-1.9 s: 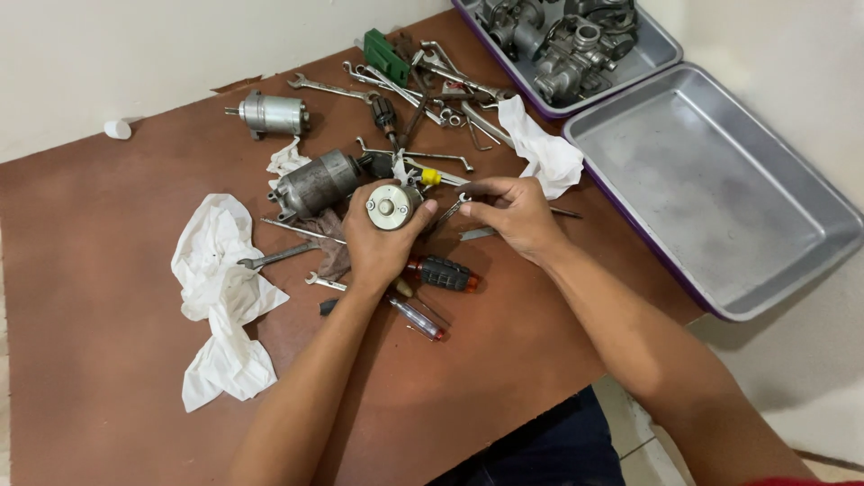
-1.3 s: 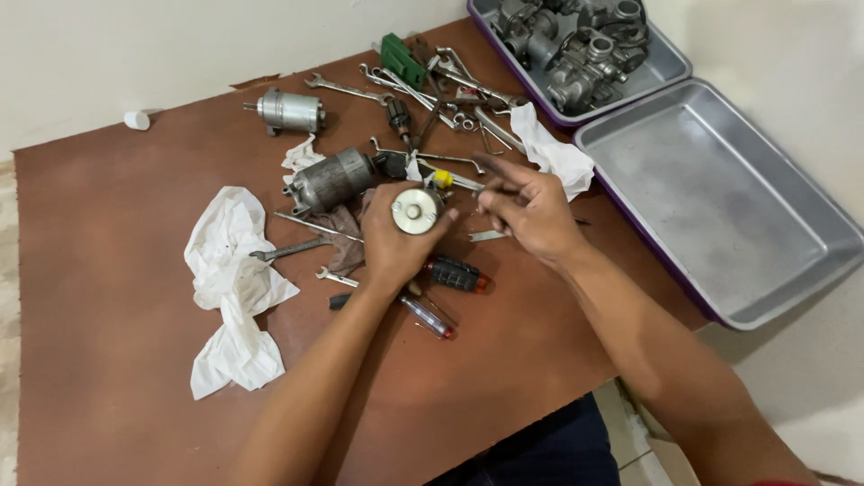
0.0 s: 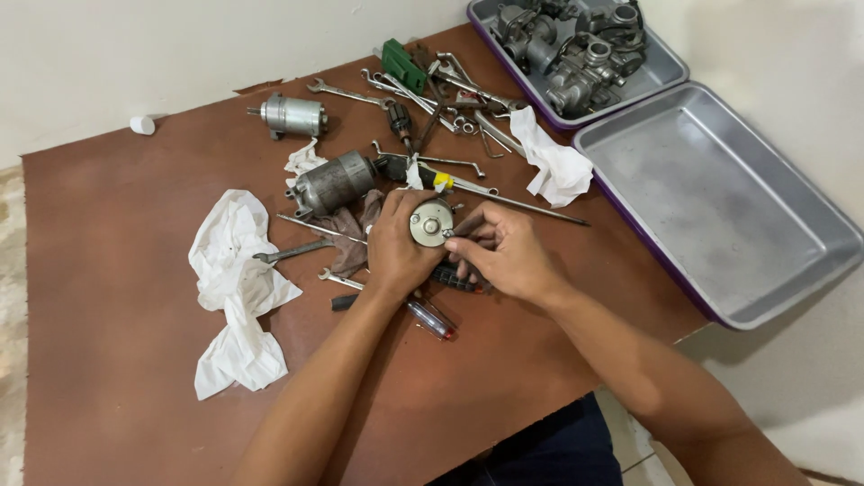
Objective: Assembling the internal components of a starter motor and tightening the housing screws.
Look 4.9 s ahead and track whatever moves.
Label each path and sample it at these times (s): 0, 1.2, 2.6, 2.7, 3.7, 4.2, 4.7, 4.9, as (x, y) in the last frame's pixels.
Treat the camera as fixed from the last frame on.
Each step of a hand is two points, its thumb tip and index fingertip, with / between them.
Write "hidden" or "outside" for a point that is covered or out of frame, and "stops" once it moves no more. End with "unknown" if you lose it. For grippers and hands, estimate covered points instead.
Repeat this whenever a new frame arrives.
starter motor with round silver end cap: (431, 224) (443, 237) stops
small combination wrench: (473, 239) hidden (479, 217) (482, 218) (498, 226) stops
long offset ring wrench: (429, 159) (429, 159) (429, 159) (429, 159) (432, 160) (475, 169) (486, 174) (482, 177)
left hand: (447, 237)/(435, 195) (465, 246)/(442, 212) (464, 252)/(445, 203) stops
right hand: (453, 246)/(457, 233) (447, 222)/(440, 217) (480, 224)/(473, 208) (480, 226)/(473, 211) (469, 172)/(473, 167) (522, 177)/(519, 174) (541, 182)/(536, 182) (537, 189)/(532, 187)

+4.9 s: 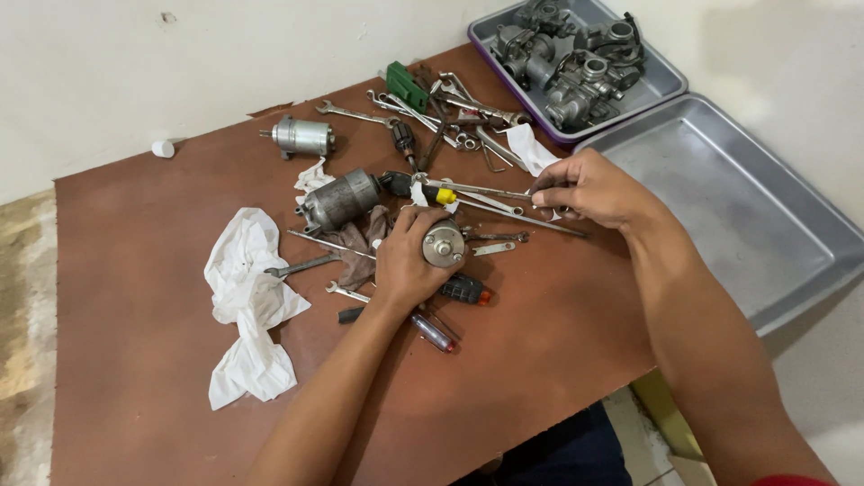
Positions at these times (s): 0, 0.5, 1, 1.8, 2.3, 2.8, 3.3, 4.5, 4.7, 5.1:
long offset ring wrench: (481, 190) (481, 192) (482, 213) (478, 228) (500, 242) (515, 273) (516, 268) (497, 210) (482, 210) (457, 207)
right hand: (536, 201)/(532, 199) (537, 203)/(534, 202) (540, 218)/(534, 213) (532, 247)/(507, 239) (530, 249)/(526, 262) (551, 279)/(575, 293) (550, 263)/(579, 277) (516, 224)/(501, 223) (492, 210)/(482, 219) (455, 206)/(444, 207)

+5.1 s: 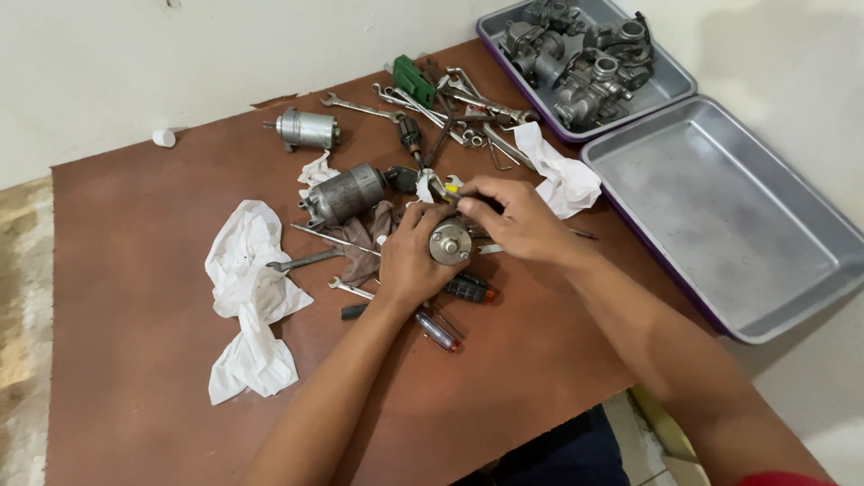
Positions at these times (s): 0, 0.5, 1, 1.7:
long offset ring wrench: (466, 203) (439, 180) (504, 163) (535, 157)
right hand: (463, 202)/(452, 202) (430, 186)/(420, 190) (422, 225)/(424, 223) (458, 230)/(470, 234)

